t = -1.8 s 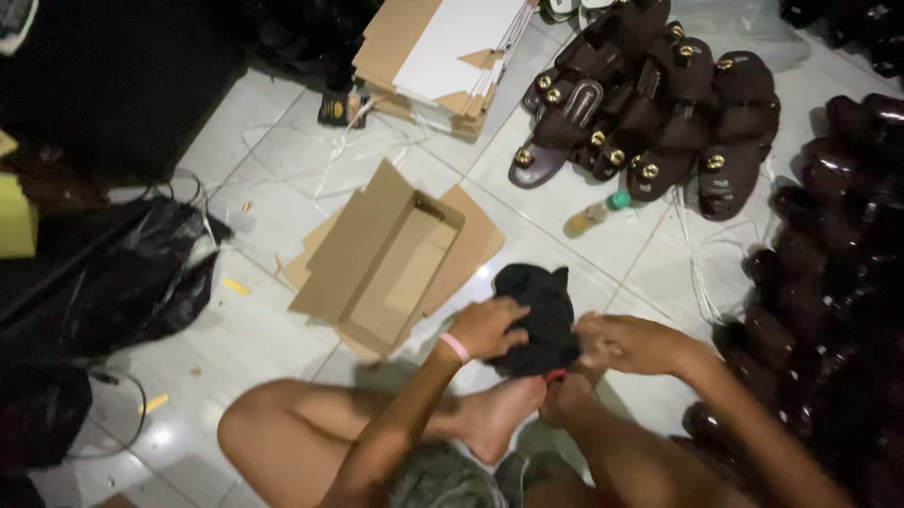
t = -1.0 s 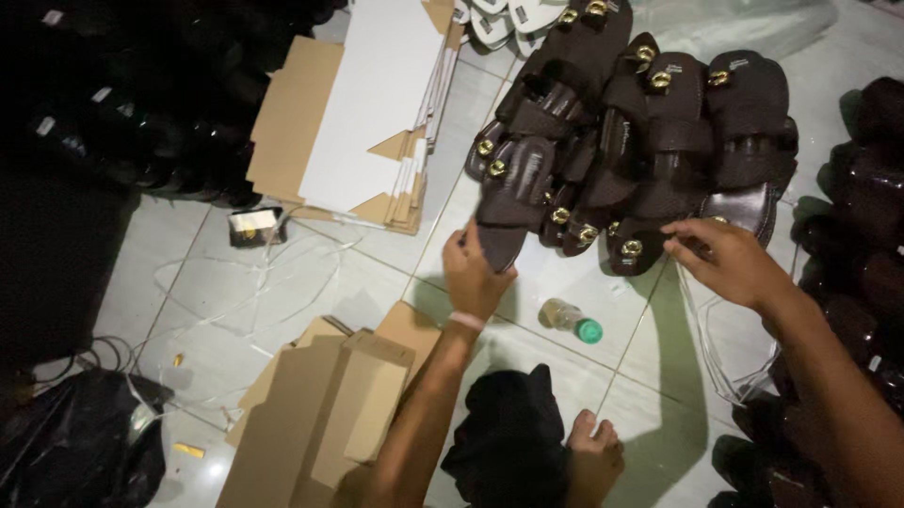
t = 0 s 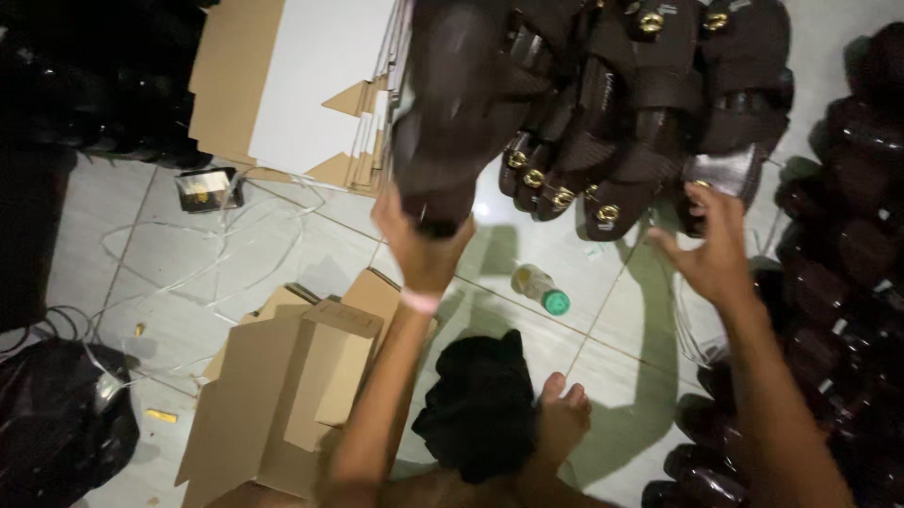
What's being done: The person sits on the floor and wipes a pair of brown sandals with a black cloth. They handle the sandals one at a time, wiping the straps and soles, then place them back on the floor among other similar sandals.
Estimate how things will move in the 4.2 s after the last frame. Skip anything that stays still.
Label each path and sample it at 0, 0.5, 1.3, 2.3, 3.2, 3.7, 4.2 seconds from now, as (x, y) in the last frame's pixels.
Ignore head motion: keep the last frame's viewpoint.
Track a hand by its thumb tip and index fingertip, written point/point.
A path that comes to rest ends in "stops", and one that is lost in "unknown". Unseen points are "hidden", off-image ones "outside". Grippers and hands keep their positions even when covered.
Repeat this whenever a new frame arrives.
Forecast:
brown sandal with gold toe ring: (449, 106) (451, 196) (471, 229) (509, 272) stops
brown sandal with gold toe ring: (441, 134) (459, 221) (478, 251) (512, 297) stops
brown sandal with gold toe ring: (657, 82) (657, 82) (747, 250) (647, 437) stops
brown sandal with gold toe ring: (636, 158) (636, 158) (715, 301) outside stops
pair of brown sandals: (740, 87) (740, 87) (740, 87) (740, 87) (740, 87) (740, 87) (768, 261)
pair of brown sandals: hidden hidden (637, 247) (650, 264) (638, 305) (681, 218) (683, 243)
left hand: (472, 216)/(400, 178) (452, 249)/(423, 231) (477, 280)/(446, 260) (557, 401)/(555, 386) (561, 411)/(560, 398) (562, 411)/(561, 399) (551, 415)/(552, 403)
right hand: (648, 236)/(691, 181) (584, 220)/(672, 137) (654, 323)/(732, 312) (602, 315)/(680, 273) (647, 324)/(645, 308) (702, 225)/(697, 208) (757, 255)/(742, 249)

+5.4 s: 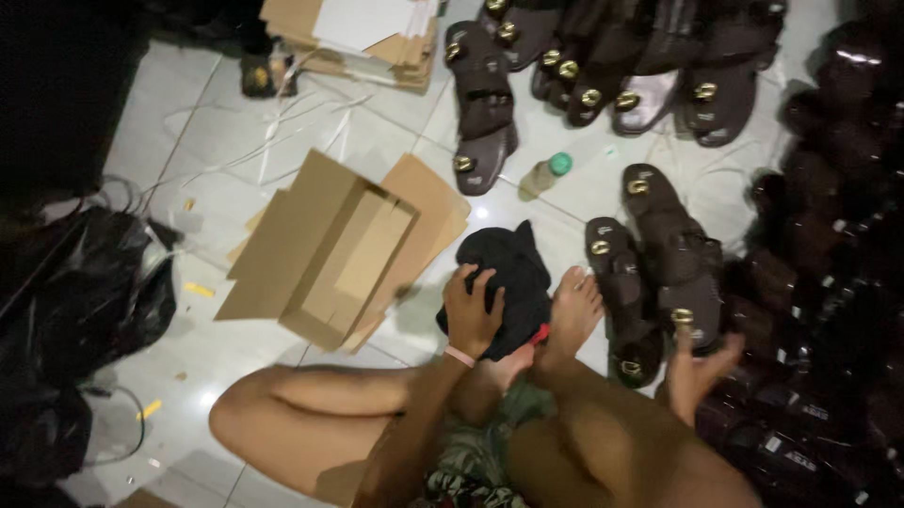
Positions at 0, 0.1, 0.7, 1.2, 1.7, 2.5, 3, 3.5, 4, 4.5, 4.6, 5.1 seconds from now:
black cloth: (501, 289) (504, 288) (512, 295) (514, 321) (510, 328) (532, 256) (547, 253) (614, 240) (585, 215) (565, 205) (573, 210) (585, 255)
plastic bottle with green cap: (544, 176) (544, 176) (544, 176) (544, 176) (544, 176) (537, 187) (579, 202) (705, 203) (591, 150) (542, 141) stops
brown sandal with gold toe ring: (477, 87) (477, 87) (477, 87) (477, 87) (477, 87) (477, 87) (479, 105) (492, 228) (480, 270) (492, 265) (484, 267) (470, 234)
brown sandal with gold toe ring: (483, 124) (483, 124) (483, 124) (483, 124) (483, 124) (483, 124) (485, 138) (477, 276) (420, 394) (382, 406) stops
left hand: (501, 288)/(490, 267) (488, 301)/(471, 280) (488, 310)/(459, 283) (491, 344)/(474, 318) (526, 322)/(522, 320) (496, 163)/(457, 101) (477, 136)/(480, 99) (474, 274)/(471, 241) (415, 377)/(420, 358) (483, 277)/(475, 273) (474, 272)/(466, 266) (482, 276)/(466, 247)
right hand: (686, 325)/(737, 326) (675, 318)/(720, 311) (535, 289)/(540, 283) (551, 347)/(548, 329) (543, 354)/(551, 331) (534, 188)/(559, 163) (613, 184)/(634, 180) (754, 222)/(726, 201) (629, 131)/(651, 123) (562, 145)/(581, 144) (583, 156)/(593, 157) (549, 300)/(557, 296)

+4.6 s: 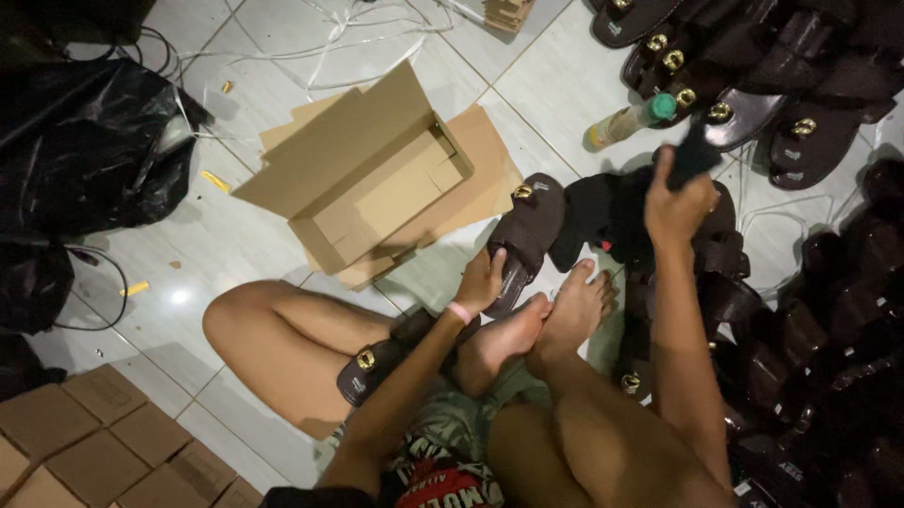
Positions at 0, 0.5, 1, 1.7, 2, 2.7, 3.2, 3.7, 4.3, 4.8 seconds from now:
black cloth: (621, 209) (621, 257) (599, 250) (589, 255) (584, 249) (576, 253) (568, 251) (563, 263) (593, 248) (591, 236)
brown sandal with gold toe ring: (520, 240) (526, 199) (525, 198) (529, 196) (534, 192) (504, 177) (502, 178) (507, 182) (545, 215) (544, 224)
left hand: (509, 242)/(500, 234) (526, 247)/(516, 212) (524, 246)/(515, 223) (470, 245)/(512, 210) (467, 265)/(511, 214) (420, 235)/(497, 205) (418, 235)/(489, 205) (440, 232)/(508, 221) (505, 296)/(506, 238) (503, 296)/(507, 244)
right hand: (662, 152)/(671, 156) (585, 291)/(595, 290) (559, 288)/(570, 285) (547, 294)/(556, 287) (521, 295)/(557, 291) (535, 331)/(555, 315) (530, 319)/(566, 310) (535, 342)/(546, 327) (569, 289)/(613, 275) (561, 282)/(616, 270)

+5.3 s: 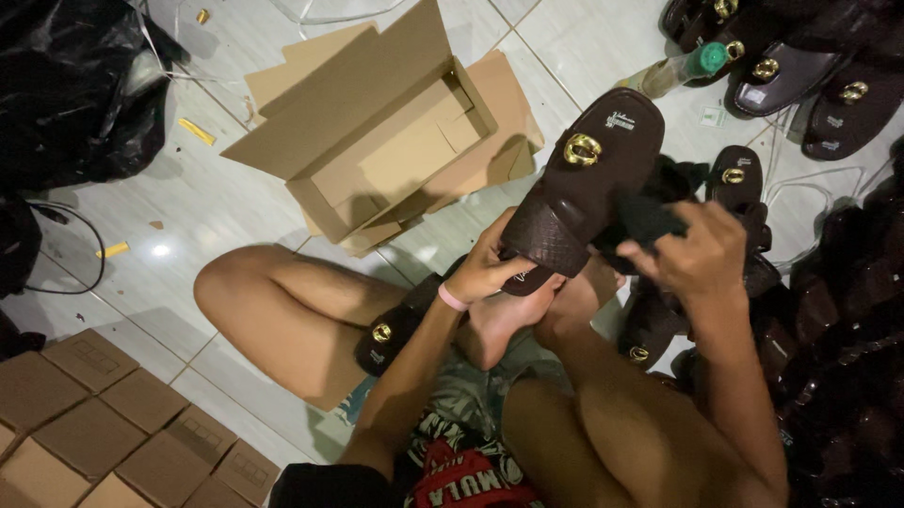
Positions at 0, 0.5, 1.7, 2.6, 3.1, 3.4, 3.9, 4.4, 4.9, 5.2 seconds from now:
black cloth: (650, 212) (639, 197) (612, 259) (627, 249) (617, 249) (625, 248) (618, 249) (625, 246) (616, 244) (616, 242)
brown sandal with gold toe ring: (582, 190) (540, 208) (559, 180) stops
brown sandal with gold toe ring: (404, 323) (404, 323) (576, 227) (565, 190) (548, 195) (552, 191) (541, 203) (548, 202) (542, 181) (549, 173)
left hand: (536, 265)/(543, 215) (525, 266)/(505, 215) (513, 255)/(501, 197) (511, 205)/(520, 158) (495, 204)/(523, 152) (462, 203)/(527, 151) (473, 214)/(533, 154) (483, 231)/(532, 169) (477, 213)/(523, 166) (487, 207)/(521, 167)
right hand: (610, 245)/(657, 238) (645, 214)/(689, 225) (656, 202)/(663, 189) (584, 277)/(597, 262) (556, 282)/(586, 278) (558, 286)/(588, 277) (538, 290)/(580, 282) (536, 277)/(586, 273) (576, 269)/(595, 266) (562, 276)/(598, 285)

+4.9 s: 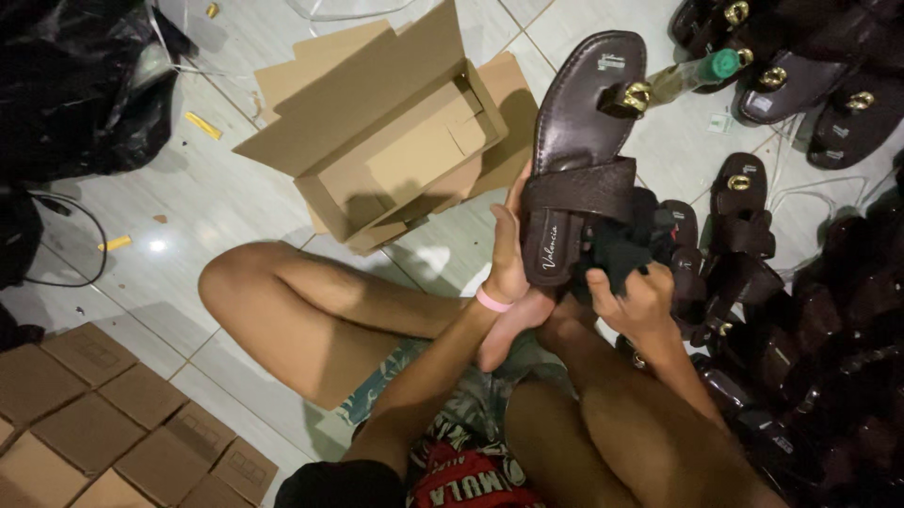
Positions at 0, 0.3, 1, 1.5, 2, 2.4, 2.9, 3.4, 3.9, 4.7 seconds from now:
black cloth: (626, 243) (625, 241) (603, 255) (621, 222) (616, 254) (629, 227) (613, 229) (620, 237) (708, 364) (652, 326)
brown sandal with gold toe ring: (579, 167) (589, 158) (617, 174) (640, 185) (594, 190) (575, 213) (584, 226) (551, 229) (611, 211) (623, 203)
left hand: (489, 208)/(535, 163) (499, 203)/(532, 163) (560, 229)/(543, 173) (585, 259)/(568, 197) (492, 220)/(540, 183) (539, 250)/(536, 186) (538, 274)/(544, 197) (517, 243)/(507, 204) (552, 223)/(522, 192) (594, 295)/(590, 262)
right hand: (585, 267)/(604, 265) (570, 274)/(607, 284) (568, 261)/(608, 271) (586, 260)/(596, 257) (556, 303)/(581, 293) (611, 265)/(624, 242) (580, 283)/(605, 257) (606, 279)/(637, 280) (593, 244)/(597, 255) (630, 306)/(667, 297)

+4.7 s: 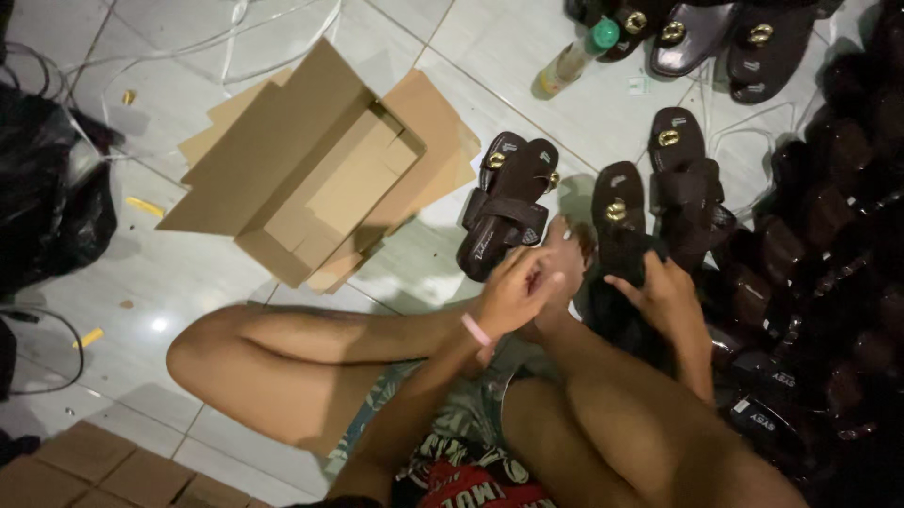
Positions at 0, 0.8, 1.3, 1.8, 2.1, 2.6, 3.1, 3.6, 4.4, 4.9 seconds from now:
black cloth: (631, 296) (606, 261) (634, 263) (584, 264) (591, 251) (594, 258) (592, 267) (588, 255) (595, 268) (701, 303)
brown sandal with gold toe ring: (620, 223) (478, 180) (515, 207) (535, 236) (533, 246) (524, 253) (498, 221) (492, 179) (456, 220) (530, 263)
left hand: (561, 280)/(552, 249) (473, 195)/(488, 170) (515, 229)/(542, 213) (524, 266)/(545, 242) (527, 272)/(553, 254) (523, 269)/(550, 269) (457, 199)/(529, 209) (461, 173)/(516, 173) (466, 243)/(471, 219) (534, 267)/(521, 233)
right hand: (606, 282)/(639, 264) (580, 276)/(600, 234) (639, 242)/(648, 233) (594, 281)/(590, 266) (597, 269)/(592, 250) (592, 273)/(589, 257) (597, 259)/(598, 243) (547, 266)/(582, 265) (583, 260)/(599, 227) (534, 247)/(544, 227)

